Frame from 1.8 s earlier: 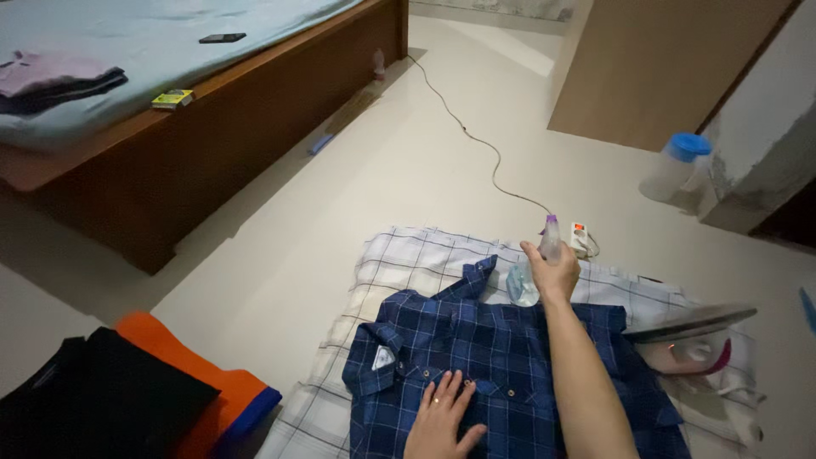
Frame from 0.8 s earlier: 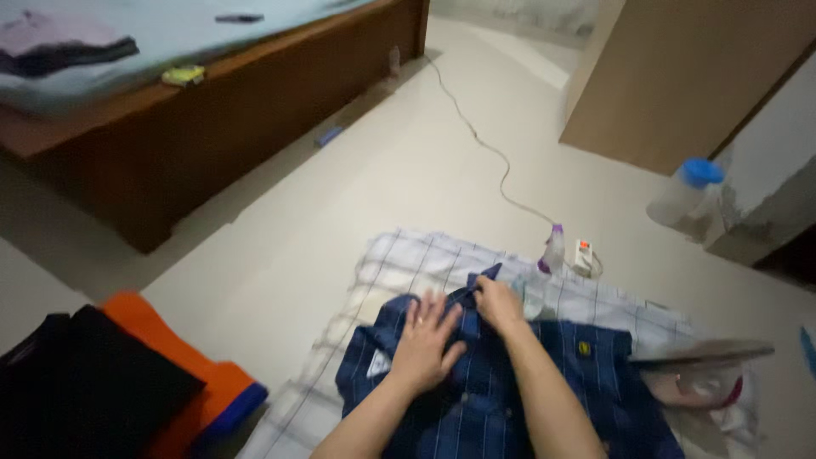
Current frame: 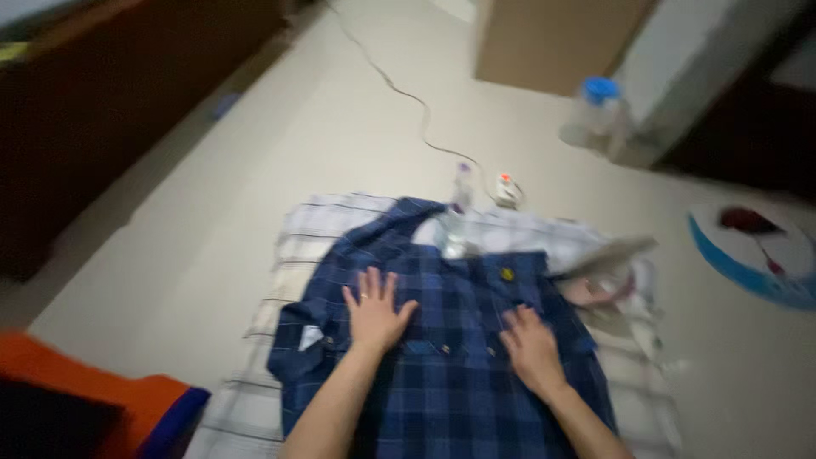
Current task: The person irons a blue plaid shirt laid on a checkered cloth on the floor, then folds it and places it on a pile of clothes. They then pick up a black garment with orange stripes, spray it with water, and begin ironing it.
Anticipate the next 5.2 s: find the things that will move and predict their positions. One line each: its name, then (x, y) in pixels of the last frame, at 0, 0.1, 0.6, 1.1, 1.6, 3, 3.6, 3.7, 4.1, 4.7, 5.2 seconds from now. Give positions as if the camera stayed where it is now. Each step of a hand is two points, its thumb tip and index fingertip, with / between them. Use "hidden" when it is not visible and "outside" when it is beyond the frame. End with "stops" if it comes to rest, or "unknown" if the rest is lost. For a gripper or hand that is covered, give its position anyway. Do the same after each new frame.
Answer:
pink and white iron: (602, 272) (602, 272) (602, 272) (588, 277) (562, 392) (305, 432) (362, 453) (384, 424) (413, 416) outside (495, 454)
left hand: (419, 308)/(396, 277) (439, 321)/(419, 284) (503, 415)/(499, 361) (510, 412)/(503, 361) (411, 348)/(413, 326) (234, 385)/(227, 374) (306, 373)/(306, 348) (319, 378)/(320, 351) (340, 383)/(327, 352) (356, 387)/(338, 351) (406, 392)/(397, 354)
right hand: (502, 335)/(506, 313) (525, 347)/(535, 324) (562, 386)/(571, 363) (584, 279)/(599, 274) (546, 369)/(551, 348) (305, 407)/(323, 381) (361, 417)/(377, 395) (380, 396)/(397, 377) (402, 389)/(417, 367) (436, 456)/(445, 425) (463, 416)/(478, 399)

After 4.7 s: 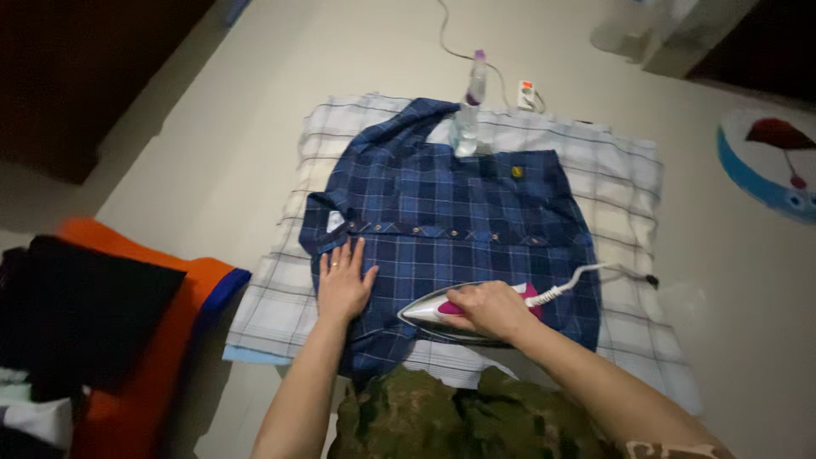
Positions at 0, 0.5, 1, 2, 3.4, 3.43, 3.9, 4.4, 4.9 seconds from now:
pink and white iron: (467, 314) (497, 300) (582, 273) (589, 298) (547, 286) (556, 286) (517, 319) (435, 286) (506, 304)
left hand: (376, 269)/(359, 238) (420, 274)/(413, 241) (427, 275)/(414, 243) (485, 291)/(484, 253) (456, 261)/(454, 228) (453, 265)/(452, 233) (430, 265)/(434, 243) (348, 189)/(365, 183) (454, 264)/(457, 236)
right hand: (447, 319)/(456, 298) (472, 289)/(487, 277) (547, 268)/(563, 254) (548, 288)/(564, 276) (511, 294)/(525, 281) (520, 289)/(533, 276) (479, 331)/(493, 318) (403, 291)/(420, 275) (464, 301)/(477, 286)

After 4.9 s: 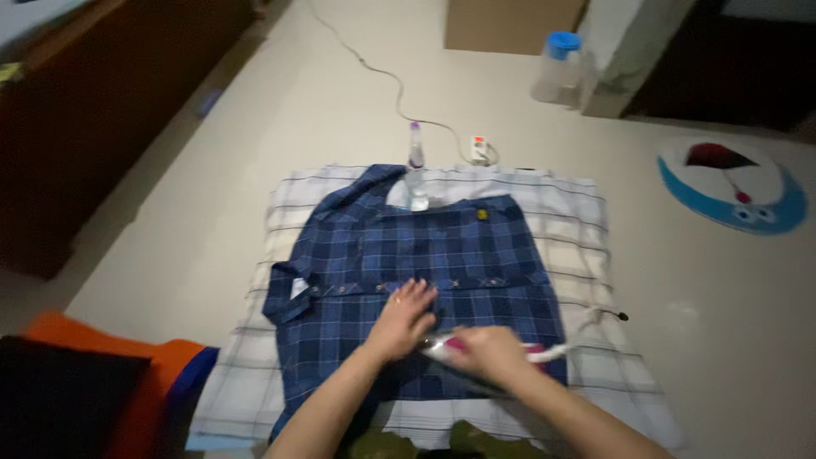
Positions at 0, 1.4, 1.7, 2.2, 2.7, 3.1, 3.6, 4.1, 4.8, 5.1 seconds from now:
blue plaid shirt: (411, 288) (411, 288) (419, 282) (418, 293) (422, 304) (423, 316) (423, 310) (411, 311) stops
pink and white iron: (478, 357) (574, 224) (571, 212) stops
left hand: (431, 318)/(432, 289) (444, 330)/(443, 300) (335, 291)/(311, 277) (305, 319)/(266, 303) (296, 340)/(276, 309) (337, 253)/(322, 236) (304, 232)/(296, 229) (429, 264)/(417, 229) (466, 283)/(452, 244) (474, 292)/(463, 255)
right hand: (444, 356)/(456, 338) (569, 235)/(590, 235) (542, 280)/(568, 274) (541, 313)/(555, 285) (559, 347)/(557, 330) (489, 278)/(487, 256) (464, 283)/(464, 246) (478, 262)/(502, 231) (557, 253)/(582, 251) (576, 228)/(599, 223)

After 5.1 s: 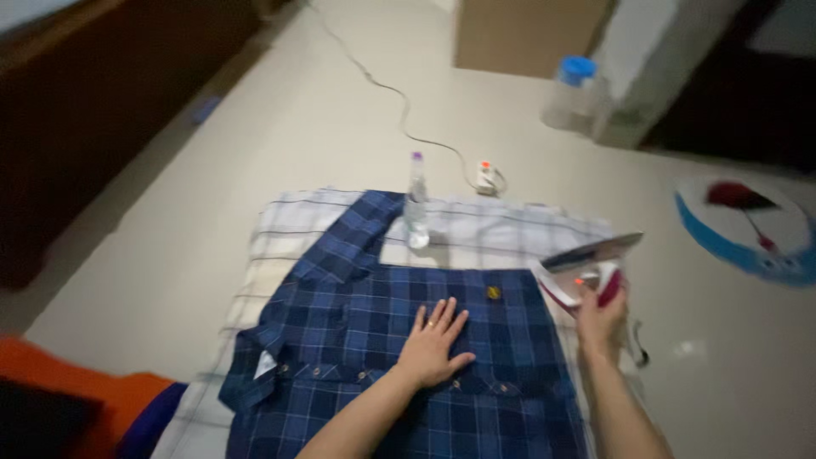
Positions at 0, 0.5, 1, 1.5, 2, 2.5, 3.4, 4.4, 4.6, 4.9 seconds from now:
pink and white iron: (585, 273) (421, 340) (407, 357) (397, 357) (413, 320) (408, 319) (316, 330) (310, 347) (307, 347) (330, 356)
left hand: (471, 354)/(461, 309) (314, 300)/(308, 281) (338, 321)/(338, 298) (339, 317)/(330, 292) (355, 321)/(331, 292) (360, 322)/(338, 295) (284, 316)/(282, 313) (260, 319)/(255, 306) (254, 318)/(254, 302) (277, 318)/(272, 295)
right hand: (588, 283)/(613, 278) (402, 345)/(418, 319) (396, 351)/(421, 329) (386, 347)/(409, 326) (401, 303)/(430, 295) (399, 299)/(431, 288) (310, 309)/(343, 300) (303, 340)/(331, 321) (297, 334)/(327, 319) (324, 350)/(348, 330)

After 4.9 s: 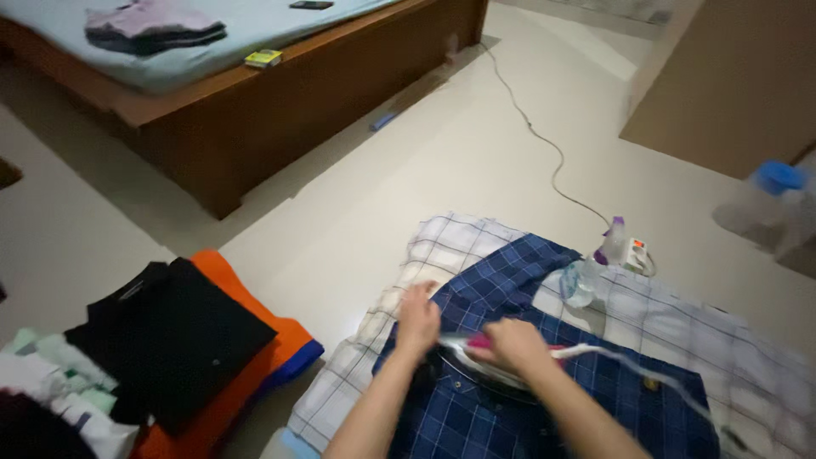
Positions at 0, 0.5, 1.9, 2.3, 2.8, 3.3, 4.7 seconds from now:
pink and white iron: (495, 361) (500, 329) (579, 382) (662, 441) (716, 442) (660, 408) (711, 435)
left hand: (428, 305)/(428, 284) (464, 322)/(439, 290) (495, 335)/(478, 303) (502, 340)/(492, 302) (561, 375)/(553, 333) (560, 372)/(550, 332) (561, 362)/(557, 324)
right hand: (469, 352)/(492, 344) (483, 311)/(507, 314) (556, 372)/(581, 369) (634, 432)/(659, 422) (685, 407)/(718, 417) (642, 372)/(669, 389) (680, 422)/(692, 408)

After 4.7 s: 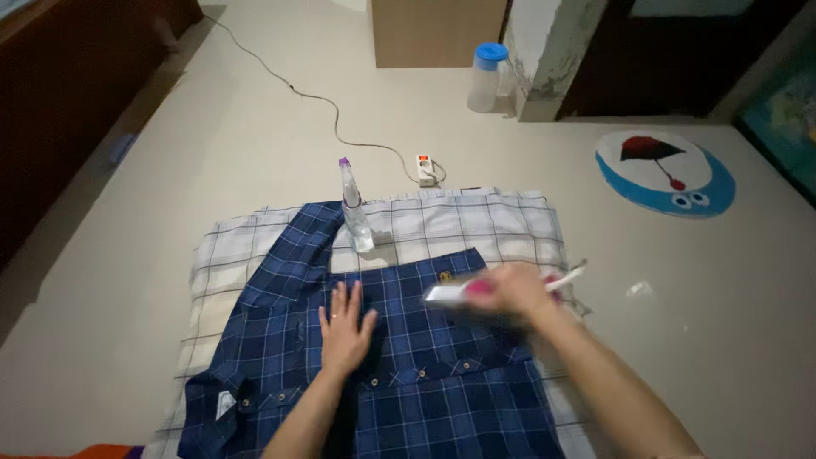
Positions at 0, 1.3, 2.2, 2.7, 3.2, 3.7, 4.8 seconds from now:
blue plaid shirt: (370, 376) (370, 376) (370, 376) (370, 376) (370, 376) (362, 376) (332, 369)
pink and white iron: (487, 297) (513, 295) (541, 233) (488, 214) (497, 214) stops
left hand: (376, 311)/(359, 281) (415, 332)/(404, 296) (417, 333)/(403, 295) (407, 325)/(394, 292) (354, 291)/(358, 263) (307, 319)/(299, 316) (257, 283)/(256, 284)
right hand: (468, 300)/(475, 282) (488, 282)/(513, 278) (523, 225)/(550, 225) (505, 210)/(502, 214) (455, 260)/(461, 234) (428, 308)/(422, 289) (442, 289)/(431, 268)

